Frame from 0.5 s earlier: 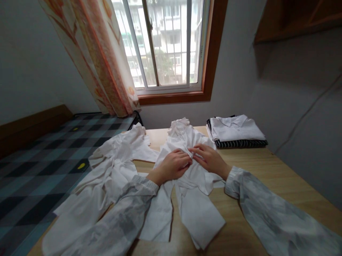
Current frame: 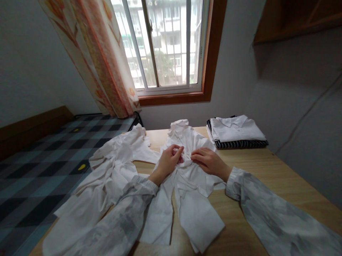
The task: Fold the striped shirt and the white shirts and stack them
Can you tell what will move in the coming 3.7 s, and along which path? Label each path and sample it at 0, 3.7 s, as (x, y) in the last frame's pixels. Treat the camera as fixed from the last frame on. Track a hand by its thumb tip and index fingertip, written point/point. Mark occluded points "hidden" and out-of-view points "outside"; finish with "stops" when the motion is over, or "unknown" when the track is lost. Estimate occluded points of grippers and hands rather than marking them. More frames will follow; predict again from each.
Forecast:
white shirt: (187, 173) (183, 186)
left hand: (184, 148)/(183, 152) (166, 154)/(163, 154)
right hand: (194, 161)/(190, 162) (200, 152)/(203, 150)

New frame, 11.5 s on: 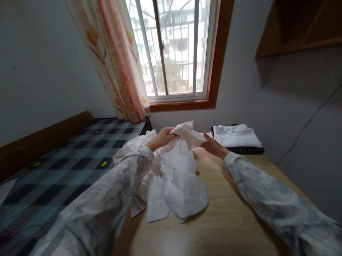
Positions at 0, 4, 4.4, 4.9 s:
white shirt: (179, 167) (191, 148) (195, 152) (196, 153)
left hand: (180, 136)/(180, 136) (156, 135)/(154, 132) (174, 168)/(179, 163) (145, 157)/(149, 158)
right hand: (201, 132)/(192, 137) (221, 118)/(225, 119) (215, 160)/(213, 154) (232, 141)/(228, 139)

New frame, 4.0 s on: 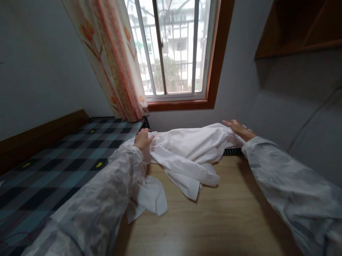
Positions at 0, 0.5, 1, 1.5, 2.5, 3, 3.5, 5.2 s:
white shirt: (190, 149) (194, 153) (195, 155) (198, 155) (194, 154) (198, 159) stops
left hand: (154, 136)/(152, 133) (173, 170)/(177, 165) (142, 159)/(147, 160) (174, 181)/(184, 171) (153, 152)/(154, 154) (164, 163)/(167, 157) (165, 170)/(169, 169) (171, 164)/(167, 167)
right hand: (221, 119)/(224, 120) (214, 162)/(213, 156) (232, 142)/(228, 140) (229, 150)/(226, 148) (237, 153)/(233, 151) (236, 151)/(234, 149) (226, 141)/(224, 142) (256, 111)/(257, 112)

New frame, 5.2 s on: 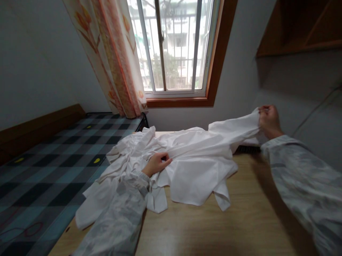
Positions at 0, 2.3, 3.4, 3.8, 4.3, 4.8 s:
white shirt: (198, 156) (186, 152) (186, 156) (184, 155) (186, 158) (194, 153)
left hand: (172, 160)/(167, 163) (151, 131)/(145, 133) (164, 136)/(162, 138) (162, 127)/(160, 130) (175, 146)/(174, 140) (178, 191)/(184, 166)
right hand: (258, 108)/(259, 110) (222, 129)/(222, 130) (202, 130)/(202, 133) (202, 128)/(202, 129) (197, 143)/(195, 139) (212, 171)/(212, 165)

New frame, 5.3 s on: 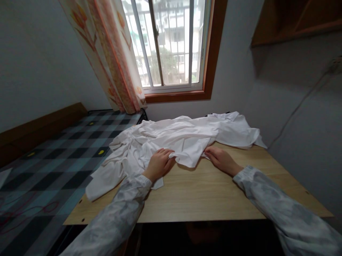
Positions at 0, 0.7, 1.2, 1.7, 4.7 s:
white shirt: (190, 139) (191, 139) (193, 151) (191, 155) (186, 157)
left hand: (175, 158)/(178, 156) (158, 159)/(159, 158) (153, 166)/(148, 169) (161, 155)/(159, 159) (153, 138)/(149, 147)
right hand: (206, 154)/(204, 155) (226, 146)/(223, 144) (244, 157)/(243, 160) (233, 149)/(232, 152) unknown

